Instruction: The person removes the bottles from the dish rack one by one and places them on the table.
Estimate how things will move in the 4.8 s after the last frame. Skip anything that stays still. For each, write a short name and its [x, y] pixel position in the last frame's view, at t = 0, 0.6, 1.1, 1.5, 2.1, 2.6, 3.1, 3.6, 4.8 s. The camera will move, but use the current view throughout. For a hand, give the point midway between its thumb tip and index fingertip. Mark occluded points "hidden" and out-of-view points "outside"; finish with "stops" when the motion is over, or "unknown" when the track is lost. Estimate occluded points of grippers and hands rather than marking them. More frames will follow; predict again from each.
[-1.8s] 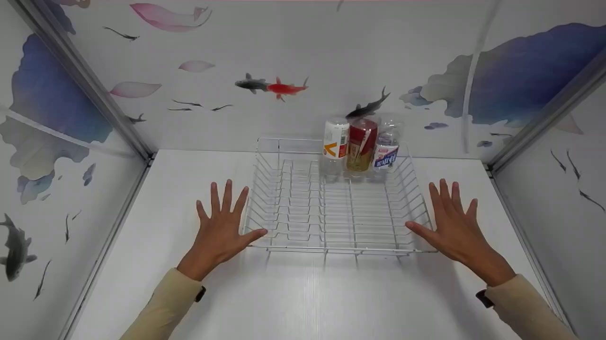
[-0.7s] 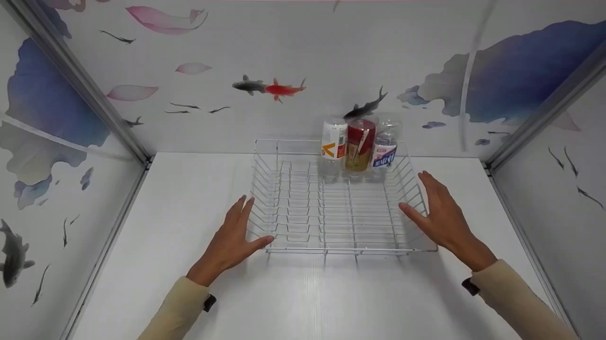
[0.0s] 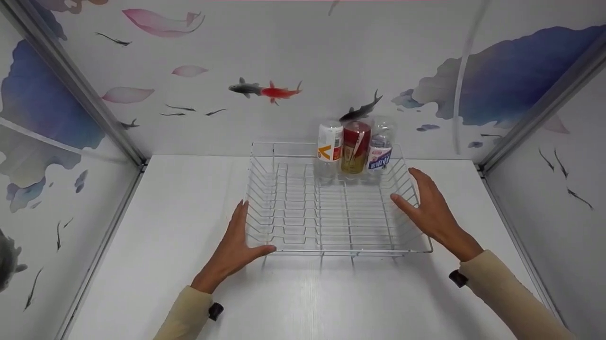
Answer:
right hand: [403, 183] [400, 179] [398, 180] [396, 181] [397, 174] [397, 164] [395, 161] [389, 160] [384, 156]

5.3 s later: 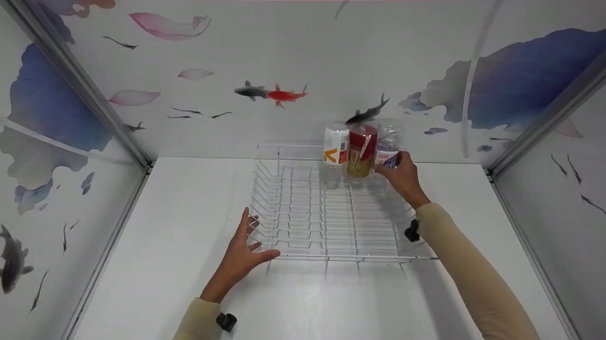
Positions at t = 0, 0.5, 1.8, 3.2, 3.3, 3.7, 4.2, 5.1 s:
clear bottle with blue and pink label: [387, 155] [388, 154] [399, 154] [387, 182] [384, 184] [380, 192] [378, 198] [375, 207]
right hand: [388, 159] [388, 158] [402, 159] [392, 188] [390, 191] [386, 199] [385, 206] [382, 213]

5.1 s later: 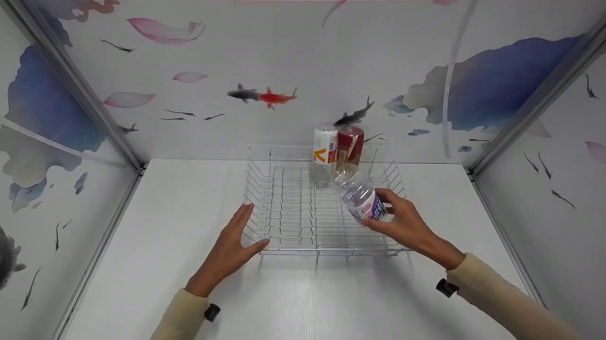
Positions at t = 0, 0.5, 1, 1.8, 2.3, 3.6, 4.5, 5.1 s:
clear bottle with blue and pink label: [362, 201] [355, 206] [354, 210] [346, 216] [342, 221] [332, 229] [330, 233] [327, 234]
left hand: [266, 223] [272, 224] [282, 224] [297, 227] [307, 224] [313, 221] [325, 232] [327, 235]
right hand: [368, 207] [363, 214] [362, 217] [357, 222] [354, 226] [343, 232] [340, 235] [336, 236]

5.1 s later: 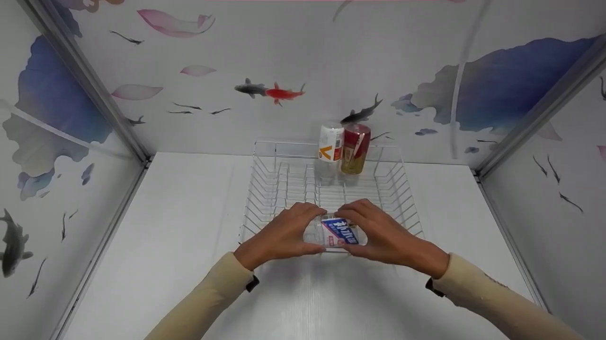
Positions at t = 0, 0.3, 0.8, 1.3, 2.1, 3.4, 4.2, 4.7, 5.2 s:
clear bottle with blue and pink label: [331, 231] [331, 231] [329, 230] [329, 230] [315, 225] [288, 200] [263, 186] [237, 182] [220, 181]
left hand: [332, 232] [333, 233] [335, 232] [335, 231] [317, 228] [291, 204] [268, 191] [247, 187] [231, 186]
right hand: [341, 233] [339, 234] [336, 233] [335, 232] [351, 218] [359, 212] [365, 209] [370, 202] [377, 190]

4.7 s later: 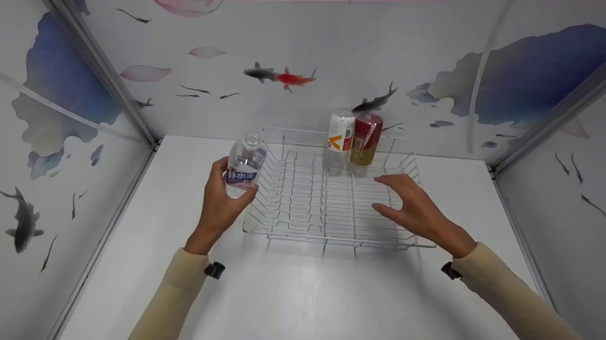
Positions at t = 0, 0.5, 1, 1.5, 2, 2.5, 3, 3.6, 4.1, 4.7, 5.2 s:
clear bottle with blue and pink label: [243, 169] [226, 167] [227, 171] [232, 171] [235, 174] stops
left hand: [254, 175] [237, 172] [238, 175] [241, 177] [243, 178] [244, 180] [241, 180] [238, 190] [242, 200] [259, 211] [271, 211]
right hand: [379, 195] [386, 183] [382, 176] [385, 169] [386, 169] [387, 169] [391, 170] [390, 168] [391, 168] [388, 165] [383, 163]

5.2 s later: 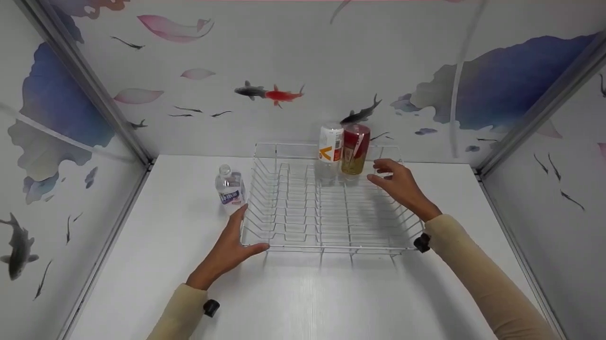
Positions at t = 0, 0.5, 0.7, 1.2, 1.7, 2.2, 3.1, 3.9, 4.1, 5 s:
bottle with red and gold label: [355, 151] [355, 151] [355, 151] [355, 151] [355, 151] [356, 150] [359, 149] [367, 155] [368, 157] [366, 171]
right hand: [373, 170] [370, 166] [369, 165] [367, 165] [363, 163] [359, 160] [361, 159] [369, 164] [370, 166] [372, 181]

